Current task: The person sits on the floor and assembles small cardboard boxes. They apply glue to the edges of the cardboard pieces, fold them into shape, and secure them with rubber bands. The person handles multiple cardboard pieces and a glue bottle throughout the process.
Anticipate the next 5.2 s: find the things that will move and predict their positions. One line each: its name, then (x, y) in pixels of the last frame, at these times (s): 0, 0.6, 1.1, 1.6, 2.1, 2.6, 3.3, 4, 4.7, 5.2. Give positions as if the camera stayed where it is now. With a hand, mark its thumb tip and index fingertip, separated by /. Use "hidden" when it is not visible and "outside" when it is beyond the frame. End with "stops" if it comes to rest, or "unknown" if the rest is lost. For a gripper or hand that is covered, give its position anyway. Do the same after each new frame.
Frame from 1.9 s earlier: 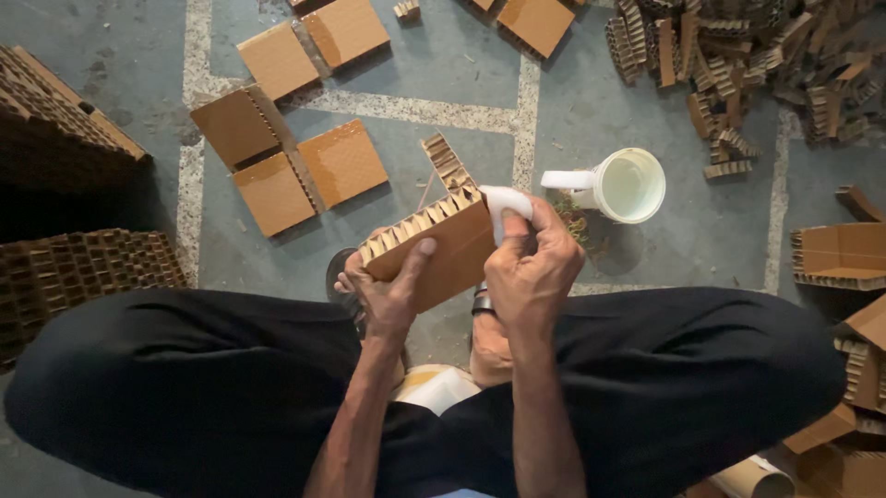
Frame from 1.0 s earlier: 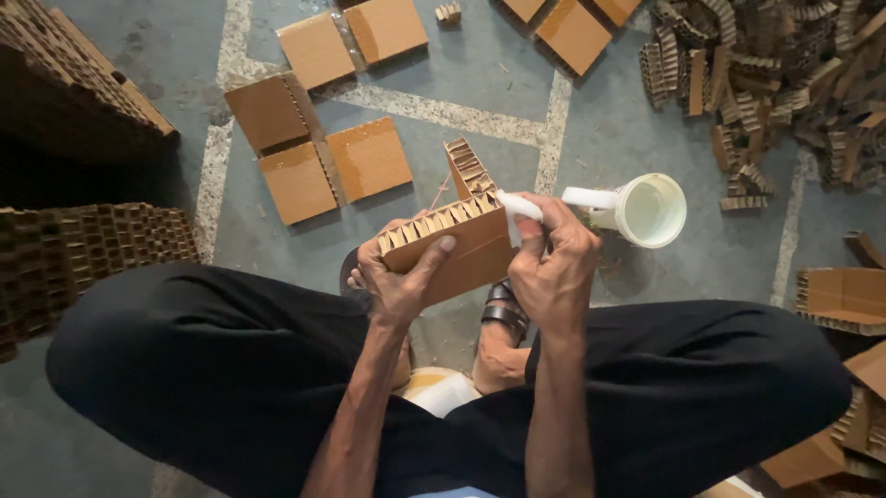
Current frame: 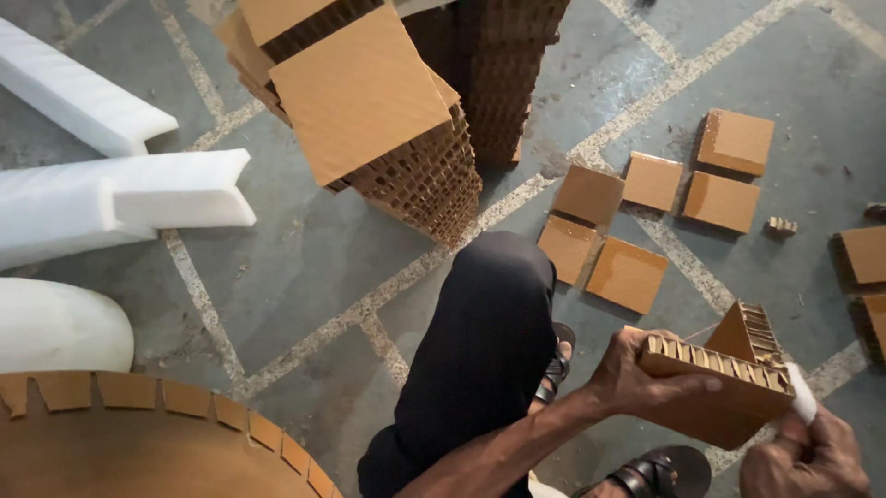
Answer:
brown honeycomb cardboard corner piece: (727, 380) (681, 383) (673, 388) (662, 366) (672, 358) (667, 355) (669, 370) (674, 399) (680, 395) (672, 389)
small white foam piece: (800, 391) (768, 390) (772, 393) (785, 404) (741, 413) (750, 459) (749, 431) (778, 408) (775, 411) (759, 425)
left hand: (711, 390)/(695, 374) (677, 388)/(670, 360) (664, 383)/(656, 358) (631, 353)/(616, 337) (644, 350)/(637, 345) (631, 348)/(624, 338) (637, 361)/(625, 350) (665, 401)/(654, 376) (671, 404)/(660, 379) (667, 394)/(658, 373)
right hand: (800, 427)/(795, 395) (776, 422)/(777, 405) (779, 429)/(783, 386) (803, 433)/(808, 394) (762, 461)/(752, 409) (786, 483)/(774, 443) (761, 467)/(759, 425) (781, 432)/(787, 401) (785, 451)/(787, 411) (783, 466)/(777, 415)

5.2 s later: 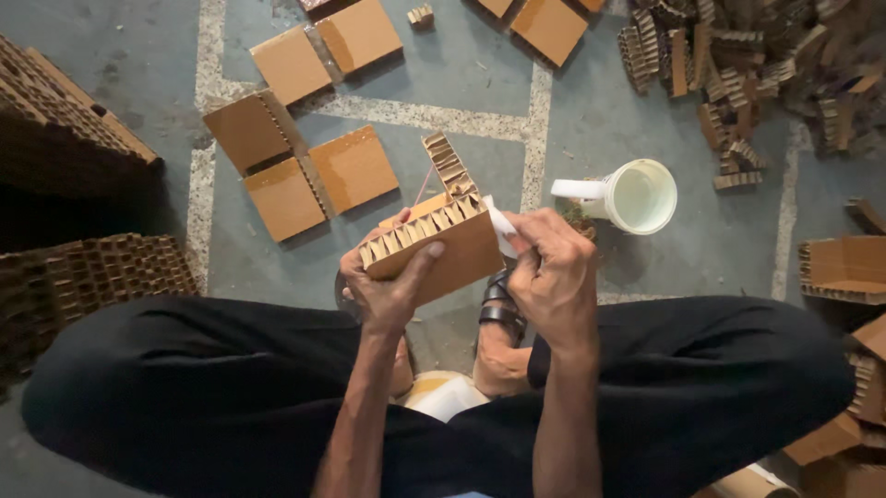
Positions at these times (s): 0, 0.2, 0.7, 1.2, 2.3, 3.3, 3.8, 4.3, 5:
brown honeycomb cardboard corner piece: (440, 235) (441, 235) (426, 221) (415, 213) (418, 219) (416, 220) (409, 212) (420, 212) (418, 213)
small white foam piece: (500, 223) (499, 222) (481, 211) (487, 235) (486, 204) (483, 242) (485, 253) (491, 240) (492, 248)
left hand: (438, 244)/(423, 230) (435, 243)/(417, 223) (402, 234)/(386, 228) (386, 235)/(372, 225) (366, 248)/(363, 224) (384, 248)/(377, 235) (379, 245)/(376, 229) (401, 240)/(390, 225) (401, 239)/(391, 224)
right hand: (531, 241)/(505, 205) (530, 243)/(504, 210) (503, 234)/(489, 202) (512, 254)/(489, 228) (506, 222)/(493, 200) (498, 247)/(489, 227) (507, 267)/(485, 235) (514, 261)/(497, 227) (511, 254)/(498, 229)

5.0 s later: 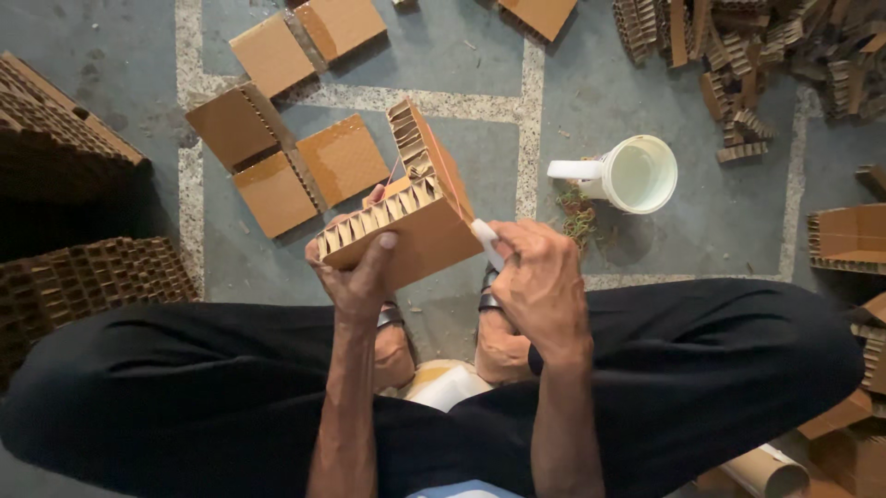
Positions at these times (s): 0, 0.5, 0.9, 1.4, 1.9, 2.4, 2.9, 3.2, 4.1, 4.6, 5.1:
brown honeycomb cardboard corner piece: (410, 208) (424, 224) (439, 224) (440, 228) (447, 234) (419, 214) (408, 210) (405, 209) (420, 215) (412, 208) (391, 188)
small white foam piece: (486, 241) (518, 227) (505, 213) (503, 220) (509, 217) (525, 211) (471, 228) (485, 251) (475, 223) (490, 247) (492, 238)
left hand: (393, 234)/(383, 219) (414, 236)/(400, 222) (433, 240)/(418, 227) (433, 240)/(418, 227) (441, 245)/(424, 230) (383, 234)/(380, 223) (370, 233)/(368, 220) (365, 237)/(363, 225) (383, 236)/(366, 224) (372, 235)/(368, 226) (311, 228)/(333, 192)
right hand: (506, 247)/(491, 221) (537, 227)/(532, 211) (525, 222)/(512, 192) (532, 238)/(510, 198) (533, 234)/(512, 197) (543, 220)/(536, 193) (502, 251)/(473, 217) (514, 265)/(484, 235) (507, 254)/(481, 212) (514, 265)/(492, 238) (515, 246)/(491, 206)

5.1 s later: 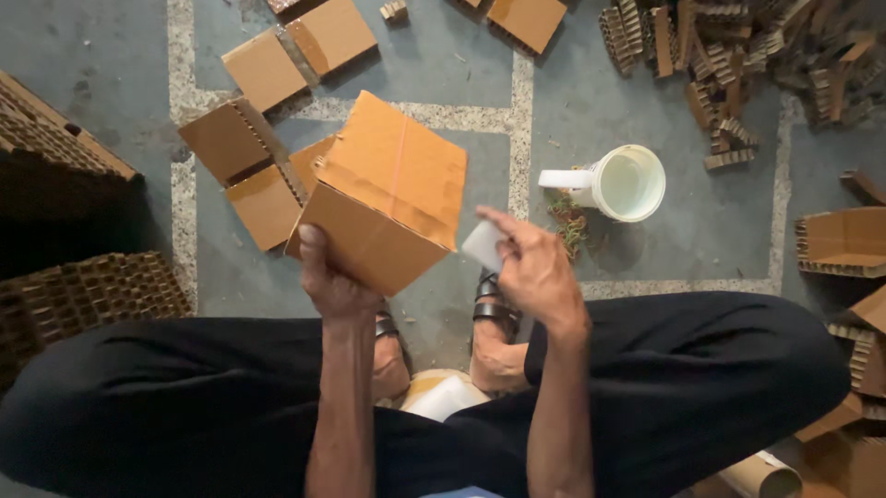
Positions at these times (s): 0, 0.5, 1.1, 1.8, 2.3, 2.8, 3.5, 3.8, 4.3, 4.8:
brown honeycomb cardboard corner piece: (383, 196) (355, 191) (381, 187) hidden hidden hidden hidden hidden hidden hidden
small white foam piece: (485, 245) (423, 251) (402, 271) stops
brown honeycomb cardboard corner piece: (266, 177) (266, 177) (266, 177) (266, 177) (289, 167) (402, 178) (412, 182) (414, 189) (415, 199) (417, 199)
left hand: (303, 236)/(326, 200) (308, 209)/(316, 186) (344, 204)/(356, 193) (281, 201)/(237, 235) (315, 218)/(277, 228) (409, 221)/(389, 217) (421, 241)/(394, 233) (413, 176)/(369, 140) (431, 170)/(424, 140) (420, 183)/(425, 169)
right hand: (507, 253)/(483, 213) (436, 242)/(416, 228) (398, 260)/(421, 212) (865, 309)/(872, 234) (358, 179)/(373, 145) (460, 189)/(478, 169) (451, 210)/(463, 192) (459, 215)/(470, 200) (451, 221)/(468, 211) (443, 213)/(458, 201)

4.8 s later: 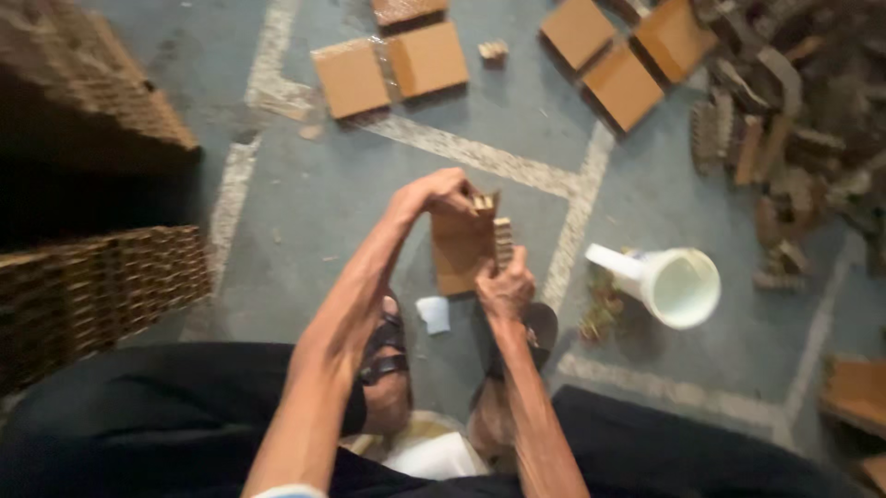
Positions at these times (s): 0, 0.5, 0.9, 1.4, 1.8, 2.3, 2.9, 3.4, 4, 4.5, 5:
small white foam piece: (435, 314) (435, 314) (435, 314) (435, 314) (431, 314) (465, 328) (507, 294) stops
left hand: (469, 212)/(477, 198) (465, 234)/(495, 210) (462, 236)/(488, 211) (495, 236)/(492, 202) (498, 234)/(493, 195) (490, 232)/(494, 200) (484, 246)/(493, 213) (488, 249)/(492, 214) stops
right hand: (489, 258)/(508, 250) (488, 250)/(504, 244) (488, 252)/(503, 244) (474, 265)/(522, 237) (425, 315)/(449, 295) (459, 343)/(473, 339) (552, 301)/(563, 293) (548, 312)/(568, 305) (552, 321)/(566, 302) (565, 321)/(584, 310) (577, 305)/(584, 303)

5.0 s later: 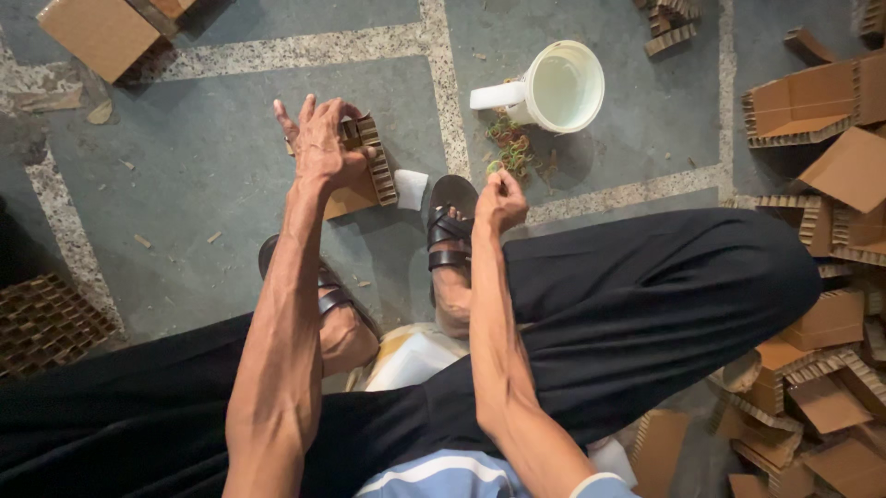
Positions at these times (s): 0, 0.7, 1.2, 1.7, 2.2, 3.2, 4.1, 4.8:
small white foam piece: (410, 188) (410, 188) (410, 188) (410, 188) (410, 188) (410, 188) (408, 191) (442, 126)
brown honeycomb cardboard corner piece: (360, 167) (353, 173) (333, 183) (333, 183) (333, 183) (333, 183) (333, 183) (305, 168)
thin yellow rubber band: (494, 167) (444, 157) (378, 147) (367, 154) (335, 147) hidden hidden (319, 164)
left hand: (372, 157)/(355, 119) (371, 158)/(356, 123) (369, 153)/(367, 139) (352, 156)/(346, 147) (280, 164)/(294, 124) (376, 152)/(289, 89) (411, 200)/(339, 175) (245, 179)/(269, 165)
right hand: (495, 175)/(502, 170) (451, 152)/(470, 142) (385, 153)/(396, 126) (406, 155)/(409, 141) (373, 184)/(385, 115) (388, 227)/(391, 179) (417, 199)/(435, 172) (443, 138)/(451, 111)

